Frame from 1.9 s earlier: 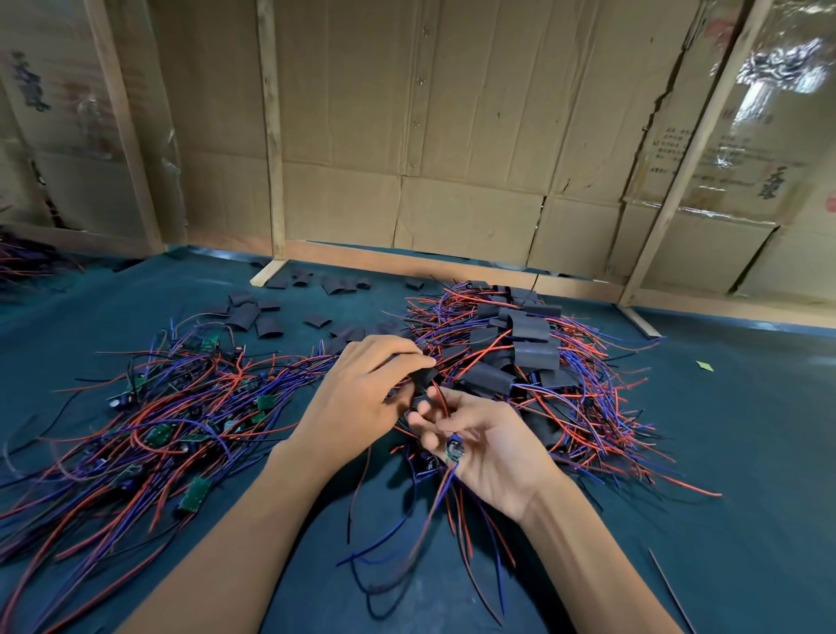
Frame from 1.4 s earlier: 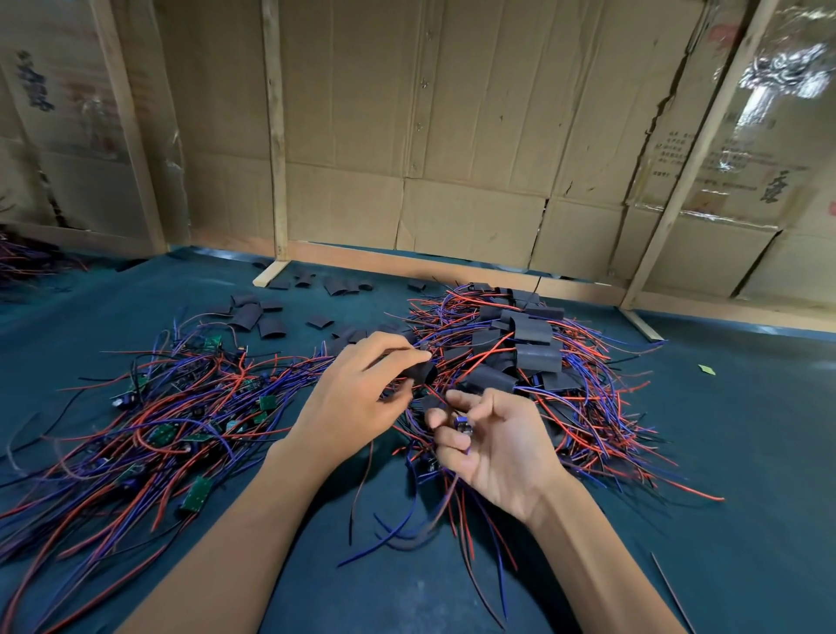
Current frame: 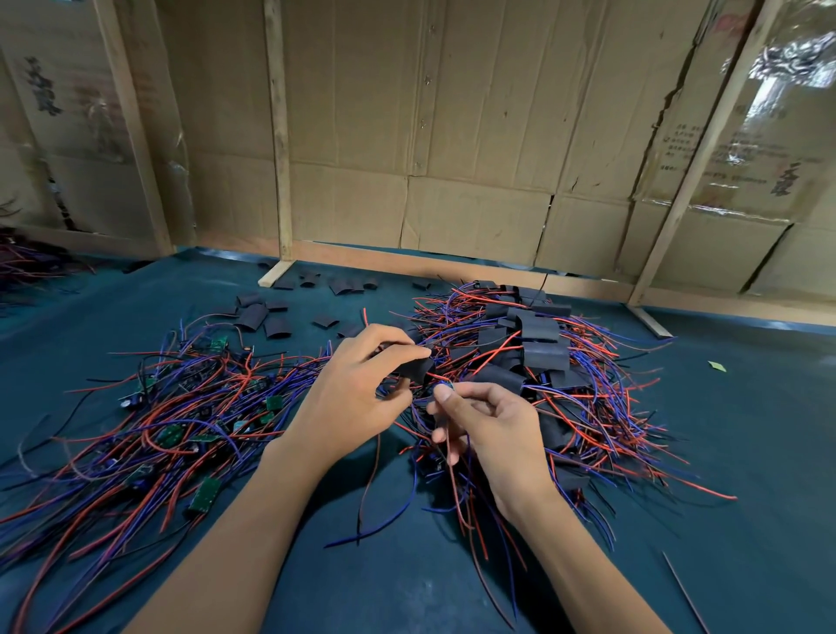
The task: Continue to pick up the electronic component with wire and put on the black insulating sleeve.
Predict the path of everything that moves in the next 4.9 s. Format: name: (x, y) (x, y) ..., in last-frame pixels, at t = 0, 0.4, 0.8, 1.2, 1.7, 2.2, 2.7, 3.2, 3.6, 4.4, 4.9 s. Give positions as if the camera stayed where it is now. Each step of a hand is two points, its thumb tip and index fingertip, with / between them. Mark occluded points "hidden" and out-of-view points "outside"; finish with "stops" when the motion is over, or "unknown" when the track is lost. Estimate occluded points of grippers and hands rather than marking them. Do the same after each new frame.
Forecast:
small circuit board with wires: (443, 388) (439, 382) (440, 380) (440, 379) (440, 380) (468, 257) hidden hidden hidden hidden hidden
black insulating sleeve: (415, 370) (417, 373) (418, 373) (420, 374) (430, 379) (464, 256) (501, 311) stops
left hand: (398, 384)/(424, 349) (402, 387)/(430, 353) (407, 390)/(431, 352) (411, 392)/(435, 357) (414, 390)/(434, 360) (468, 274)/(483, 254) (376, 313)/(369, 295) (355, 324)/(345, 303) (434, 388)/(418, 402) (271, 395)/(257, 391) (264, 366)/(275, 354)
right hand: (439, 389)/(444, 393) (446, 391)/(439, 390) (449, 389)/(441, 389) (450, 388)/(447, 389) (450, 391)/(443, 375) (438, 397)/(452, 365) (416, 417)/(416, 385) (415, 420)/(407, 396) (416, 415)/(428, 371) (414, 413)/(424, 379) (414, 413)/(424, 380)

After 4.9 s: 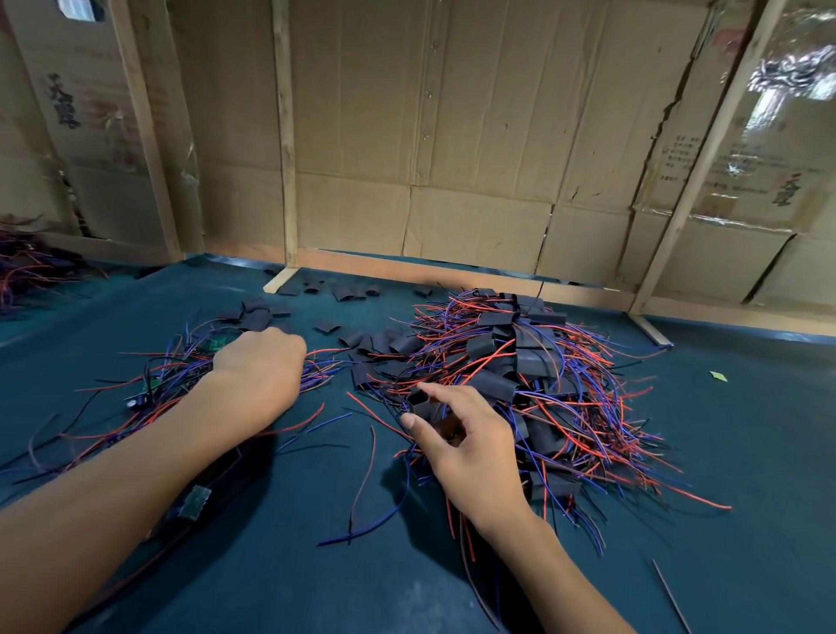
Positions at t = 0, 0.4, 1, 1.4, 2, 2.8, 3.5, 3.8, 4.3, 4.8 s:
small circuit board with wires: hidden hidden (359, 322) (377, 378) (416, 437) (402, 437) (368, 521) (419, 466) (420, 447) (421, 448)
black insulating sleeve: (421, 404) (422, 402) (449, 382) (446, 374) (466, 368) (463, 373) (424, 443) (433, 418) (484, 364) (471, 367)
left hand: (264, 369)/(276, 358) (289, 344)/(298, 336) (380, 327)/(380, 321) (393, 371)/(411, 342) (442, 381)/(452, 391) (438, 374)/(435, 414) (432, 382)/(472, 393) (386, 340)/(412, 339) (437, 378)/(450, 349) (440, 376)/(451, 367)
right hand: (407, 417)/(418, 385) (410, 413)/(420, 383) (440, 391)/(444, 374) (435, 388)/(438, 370) (470, 373)/(460, 358) (467, 378)/(452, 366) (426, 438)/(390, 427) (433, 417)/(414, 403) (484, 372)/(479, 359) (473, 377)/(471, 363)

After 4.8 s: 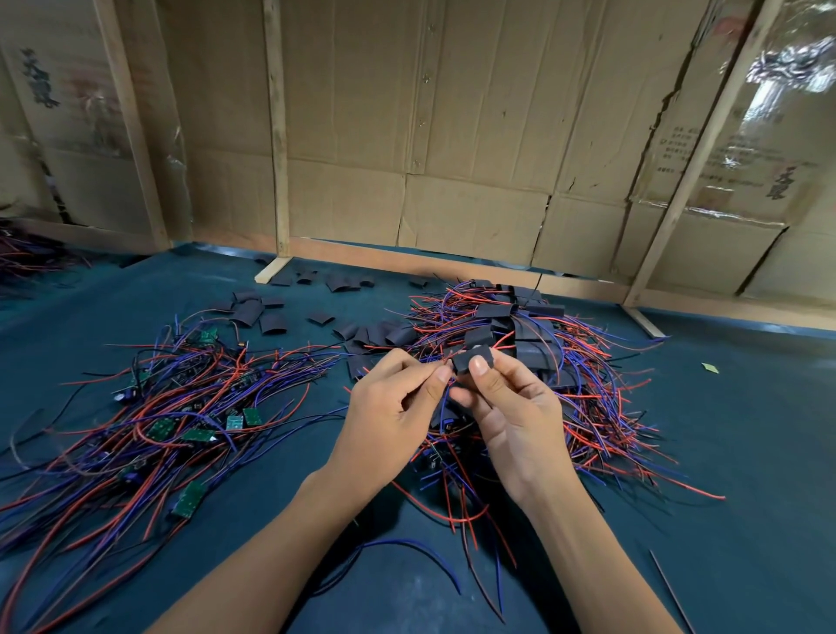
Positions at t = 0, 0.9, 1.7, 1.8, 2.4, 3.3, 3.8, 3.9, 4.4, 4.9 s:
small circuit board with wires: (421, 442) (423, 417) (434, 382) (444, 376) (441, 376) (482, 354) (555, 311) stops
black insulating sleeve: (472, 359) (473, 370) (484, 361) (475, 364) (464, 369) (491, 353) (559, 309) (568, 312) (559, 320) (559, 320)
left hand: (441, 369)/(451, 359) (457, 395)/(451, 375) (443, 389)/(441, 358) (438, 385)/(444, 346) (442, 387)/(435, 349) (451, 397)/(447, 334) (430, 392)/(427, 334) (421, 389)/(426, 341) (268, 418)/(267, 397) (356, 296)/(360, 293)
right hand: (474, 370)/(471, 355) (471, 369)/(480, 366) (478, 363)/(494, 358) (469, 368)/(487, 358) (455, 372)/(472, 364) (490, 355)/(493, 352) (566, 317)/(571, 310) (577, 322)/(580, 322) (441, 402)/(468, 445) (424, 413)/(430, 433)

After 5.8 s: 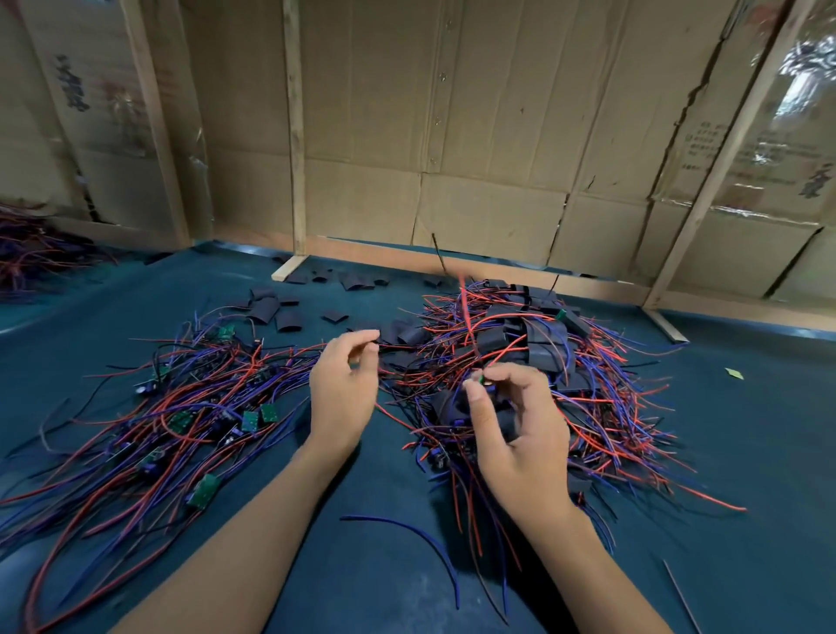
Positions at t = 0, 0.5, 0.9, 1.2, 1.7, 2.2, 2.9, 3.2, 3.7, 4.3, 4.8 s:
small circuit board with wires: (481, 380) (519, 385) (541, 387) (579, 390) (618, 408) (714, 388) (568, 394) (552, 407) (564, 406) (572, 403) (555, 404)
black insulating sleeve: hidden hidden hidden (398, 371) (360, 338) (402, 358) (403, 434) (403, 432) (439, 367) stops
left hand: (370, 347)/(378, 334) (406, 367)/(413, 342) (411, 373)/(412, 348) (403, 370)/(399, 358) (362, 333)/(351, 344) (397, 329)/(414, 326) (410, 465)/(410, 422) (408, 452)/(411, 417) (451, 387)/(450, 352) (447, 378)/(453, 347) (449, 387)/(457, 353)
right hand: (482, 384)/(489, 366) (514, 379)/(504, 355) (549, 352)/(516, 374) (588, 341)/(576, 360) (629, 359)/(637, 369) (721, 345)/(690, 357) (548, 364)/(527, 375) (516, 387)/(507, 406) (533, 388)/(535, 414) (545, 383)/(554, 413) (522, 387)/(523, 405)

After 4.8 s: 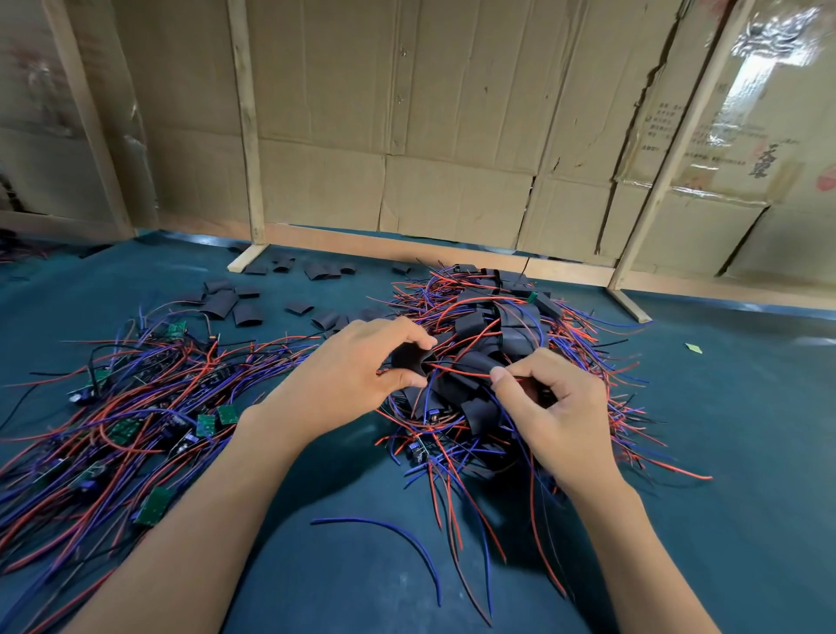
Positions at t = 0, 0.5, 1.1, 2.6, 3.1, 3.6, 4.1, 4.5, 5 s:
small circuit board with wires: (532, 388) (495, 397) (486, 362) (463, 370) (502, 193) hidden hidden hidden hidden
black insulating sleeve: (409, 357) (428, 366) (428, 351) (442, 365) (497, 194) (514, 299) stops
bunch of black sleeves: (231, 303) (231, 303) (231, 303) (231, 303) (231, 303) (231, 303) (235, 299) (238, 295) (353, 318)
left hand: (422, 377)/(429, 341) (442, 385)/(445, 351) (439, 361)/(446, 337) (449, 375)/(456, 342) (516, 215)/(514, 185) (457, 285)/(449, 240) (303, 307)/(272, 282) (294, 274)/(246, 269) (395, 332)/(382, 324)
right hand: (497, 372)/(500, 391) (463, 381)/(458, 379) (476, 372)/(494, 342) (489, 381)/(474, 362) (539, 370)/(534, 334) (505, 385)/(489, 355) (467, 400)/(445, 387) (439, 415)/(413, 402) (433, 426)/(407, 414)

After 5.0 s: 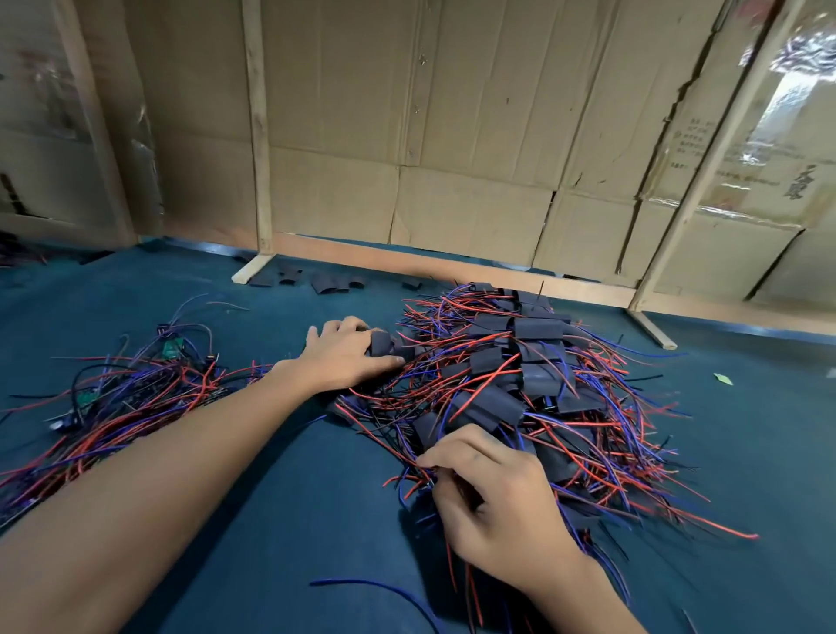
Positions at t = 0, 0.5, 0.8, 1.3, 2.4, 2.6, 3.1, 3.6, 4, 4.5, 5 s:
bunch of black sleeves: (363, 345) (299, 366) stops
black insulating sleeve: hidden (327, 315) (382, 397) (410, 431) (438, 443) (439, 442) (473, 424) (494, 394) (502, 400) (542, 380) (534, 379)
small circuit board with wires: hidden hidden hidden hidden hidden hidden (294, 254) (413, 413) (425, 427) (426, 424) (418, 414)
left hand: (406, 355)/(392, 344) (344, 324)/(334, 335) (393, 400)/(352, 409) (418, 458)/(398, 439) (214, 440)/(210, 427) (218, 434)/(212, 418) (289, 244)/(285, 248) (413, 411)/(409, 411) (425, 424)/(436, 419) (456, 412)/(461, 405) (442, 398)/(444, 396)
right hand: (449, 474)/(420, 458) (451, 478)/(421, 462) (413, 464)/(419, 408) (402, 459)/(408, 435) (435, 447)/(439, 462) (435, 444)/(442, 457) (471, 417)/(480, 434) (504, 403)/(496, 396) (513, 406)/(480, 387) (553, 386)/(525, 376) (538, 383)/(522, 374)

